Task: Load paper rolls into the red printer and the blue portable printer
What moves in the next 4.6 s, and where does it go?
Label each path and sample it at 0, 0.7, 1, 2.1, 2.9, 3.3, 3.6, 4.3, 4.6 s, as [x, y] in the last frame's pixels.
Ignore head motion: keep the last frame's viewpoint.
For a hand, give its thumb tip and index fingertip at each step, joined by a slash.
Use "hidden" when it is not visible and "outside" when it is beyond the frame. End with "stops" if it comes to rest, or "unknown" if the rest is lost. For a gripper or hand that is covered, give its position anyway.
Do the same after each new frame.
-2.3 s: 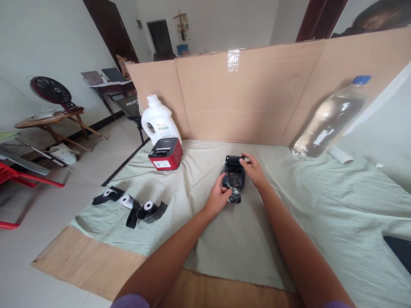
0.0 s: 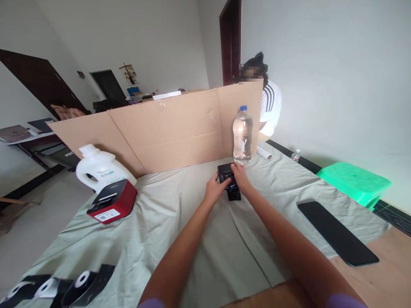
blue portable printer: [227, 175] [259, 173] stops
red printer with black lid: [113, 202] [113, 202] [113, 202] [152, 193] [189, 207] [188, 209] stops
black paper roll: [233, 191] [269, 190] [270, 188] [265, 184] stops
left hand: [230, 180]/[223, 173] [268, 180]/[257, 170] unknown
right hand: [232, 165]/[231, 163] [267, 162]/[261, 164] [261, 161]/[264, 157] [147, 214]/[166, 179] [188, 229]/[203, 195] [188, 231]/[205, 195] [188, 231]/[204, 196] [187, 232]/[199, 197] [188, 232]/[196, 201]

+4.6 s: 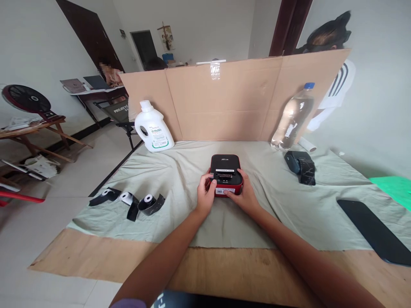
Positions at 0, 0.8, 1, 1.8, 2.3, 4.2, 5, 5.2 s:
black paper roll: [151, 204] [151, 204] [151, 204] [151, 204] [151, 204] [207, 170] [225, 173] [225, 178]
black paper roll: hidden hidden hidden [222, 168] [222, 167] [151, 180] stops
right hand: [226, 191]/[237, 169] [225, 191]/[237, 170] [226, 191]/[241, 165] [228, 167]/[223, 168] [225, 171]/[223, 169] [218, 165]/[214, 159] [231, 163]/[226, 164] [230, 165]/[225, 164]

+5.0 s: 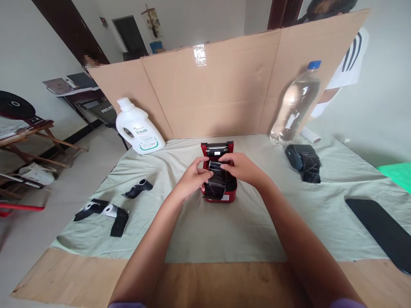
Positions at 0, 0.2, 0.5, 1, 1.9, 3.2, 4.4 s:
red printer with black lid: [219, 178] [219, 178] [219, 178] [219, 177] [220, 177] [220, 178] [148, 156]
black paper roll: [217, 176] [218, 182] [217, 183] [216, 186] [218, 190] [218, 190] [142, 162]
left hand: [216, 173]/[211, 160] [217, 188]/[215, 168] [215, 187]/[211, 170] [213, 191]/[209, 170] [205, 174]/[204, 168] [205, 177]/[208, 169] [135, 155]/[139, 157]
right hand: [223, 165]/[217, 166] [223, 166]/[218, 166] [223, 165]/[218, 166] [231, 147]/[228, 148] [232, 171]/[231, 156] [236, 180]/[231, 166] unknown

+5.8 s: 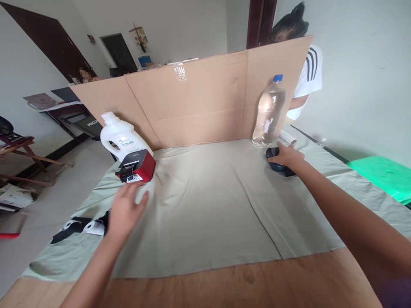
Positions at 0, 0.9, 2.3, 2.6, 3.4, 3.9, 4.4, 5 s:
blue portable printer: hidden [204, 182] [203, 194] stops
left hand: [151, 195]/[151, 185] [205, 222]/[208, 208] [193, 187]/[193, 177] [192, 188]/[191, 174] [193, 189]/[188, 172] [193, 187]/[187, 172] [193, 188]/[188, 173] [192, 190]/[190, 173]

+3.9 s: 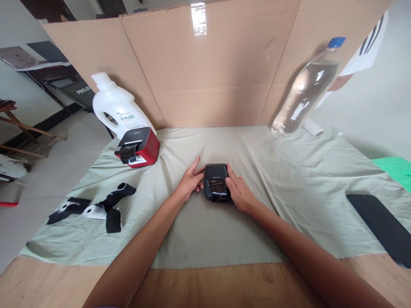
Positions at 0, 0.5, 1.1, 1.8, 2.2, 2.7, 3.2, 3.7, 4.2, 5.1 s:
black paper roll: [219, 190] [219, 190] [219, 190] [219, 190] [219, 190] [223, 185] [183, 185] [158, 184] [140, 184] [143, 197]
black paper roll: [100, 213] [100, 213] [100, 213] [100, 213] [100, 213] [100, 213] [100, 213] [100, 213] [100, 213] [109, 211]
left hand: [206, 176]/[198, 157] [205, 177]/[199, 158] [205, 179]/[201, 159] [208, 168]/[207, 162] [208, 157]/[206, 163] [212, 176]/[213, 173] [174, 175]/[176, 174] [160, 178]/[160, 186] [154, 184]/[149, 184] [115, 194]/[113, 179]

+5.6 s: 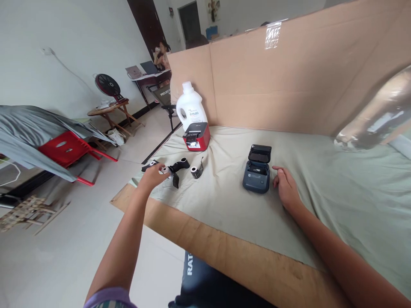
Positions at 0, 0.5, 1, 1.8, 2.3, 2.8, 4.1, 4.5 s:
black paper roll: [166, 172] [192, 167] [261, 176] [257, 173] [257, 173] [256, 175] [255, 187] [255, 188]
left hand: [167, 173]/[166, 167] [184, 173]/[184, 165] [253, 174]/[262, 167] [253, 184]/[246, 170] [260, 186]/[256, 180] [260, 184]/[258, 183] [254, 190]/[253, 191] [256, 191]/[255, 193]
right hand: [279, 169]/[271, 168] [275, 167]/[271, 164] [275, 160]/[262, 159] [262, 161]/[257, 157] [265, 164]/[259, 160] [264, 167]/[259, 165] [264, 172]/[257, 162] [260, 170]/[258, 161]

